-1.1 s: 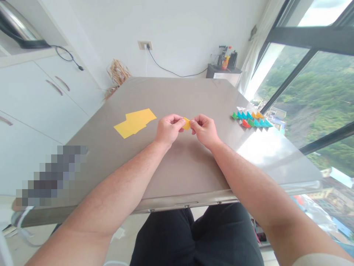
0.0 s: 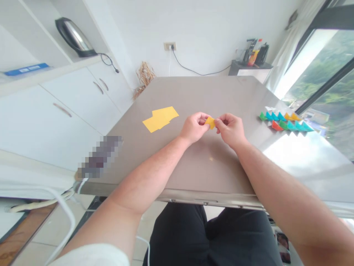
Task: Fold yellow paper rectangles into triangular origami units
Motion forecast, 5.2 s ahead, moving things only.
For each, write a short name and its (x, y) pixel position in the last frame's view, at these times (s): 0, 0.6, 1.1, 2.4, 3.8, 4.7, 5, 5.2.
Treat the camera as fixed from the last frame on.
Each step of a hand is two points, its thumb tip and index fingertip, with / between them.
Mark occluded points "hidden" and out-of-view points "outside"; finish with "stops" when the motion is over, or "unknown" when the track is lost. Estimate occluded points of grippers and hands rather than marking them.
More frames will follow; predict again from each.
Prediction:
left hand: (210, 126)/(210, 120) (208, 121)/(208, 115) (213, 123)/(209, 115) (215, 120)/(208, 121) (211, 117)/(206, 119) (214, 118)/(208, 118) stops

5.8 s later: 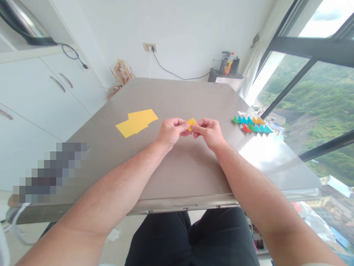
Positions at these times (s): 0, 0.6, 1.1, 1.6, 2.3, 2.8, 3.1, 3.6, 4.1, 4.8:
left hand: (193, 122)/(190, 126) (191, 126)/(192, 125) (190, 126)/(188, 126) (189, 129)/(186, 126) (189, 128)/(186, 126) stops
right hand: (191, 126)/(197, 130) (187, 125)/(190, 125) (189, 128)/(192, 129) (187, 127)/(190, 128) (192, 130)/(195, 129) (190, 128)/(192, 125) (189, 126)/(191, 122) (187, 127)/(190, 125) stops

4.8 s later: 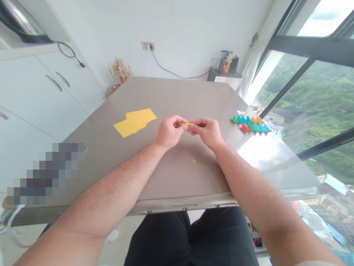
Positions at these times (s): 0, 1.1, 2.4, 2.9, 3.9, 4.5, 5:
folded yellow origami paper: (188, 124) (187, 125) (188, 128) (189, 131) (187, 126) stops
left hand: (189, 125)/(186, 125) (189, 127)/(186, 127) (189, 127)/(185, 127) (189, 130)/(186, 131) (187, 122)/(185, 124) (196, 131)/(193, 123) (198, 131)/(194, 124)

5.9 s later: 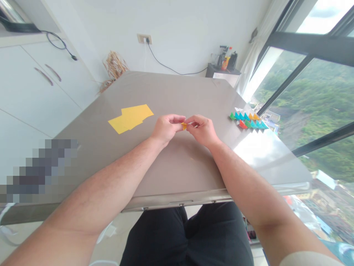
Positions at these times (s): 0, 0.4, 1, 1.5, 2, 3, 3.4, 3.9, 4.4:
left hand: (188, 126)/(185, 119) (189, 127)/(188, 121) (186, 120)/(187, 117) (185, 124)/(183, 123) (186, 125)/(184, 128) (182, 120)/(181, 123) (183, 120)/(182, 123) (184, 121)/(182, 124) (186, 122)/(181, 123)
right hand: (190, 126)/(185, 125) (189, 125)/(187, 124) (186, 125)/(184, 125) (181, 129)/(183, 129) (181, 131)/(185, 132) (180, 129)/(183, 127) (179, 127)/(184, 127) (180, 129)/(184, 128) (180, 126)/(184, 127)

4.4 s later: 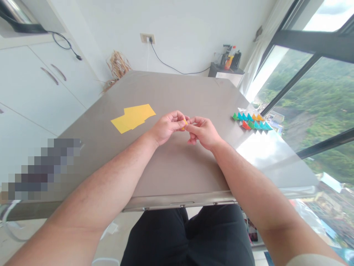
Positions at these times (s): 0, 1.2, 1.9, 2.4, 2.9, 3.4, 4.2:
left hand: (189, 123)/(183, 123) (189, 123)/(184, 124) (188, 120)/(188, 113) (188, 120)/(188, 117) (189, 120)/(186, 115) (195, 122)/(187, 124) (190, 121)/(185, 126)
right hand: (182, 126)/(187, 127) (186, 123)/(190, 125) (189, 121)/(192, 114) (188, 121)/(190, 120) (187, 120)/(190, 122) (189, 121)/(193, 123) (189, 122)/(192, 124)

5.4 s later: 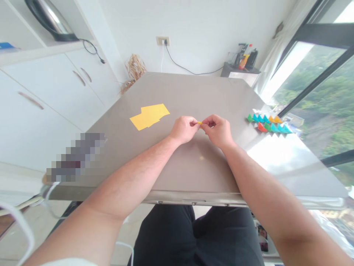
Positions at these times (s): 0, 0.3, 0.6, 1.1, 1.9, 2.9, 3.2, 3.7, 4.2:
right hand: (203, 125)/(204, 126) (201, 124)/(203, 126) (203, 126)/(203, 127) (203, 126)/(203, 128) (203, 125)/(201, 128) (204, 123)/(202, 124) stops

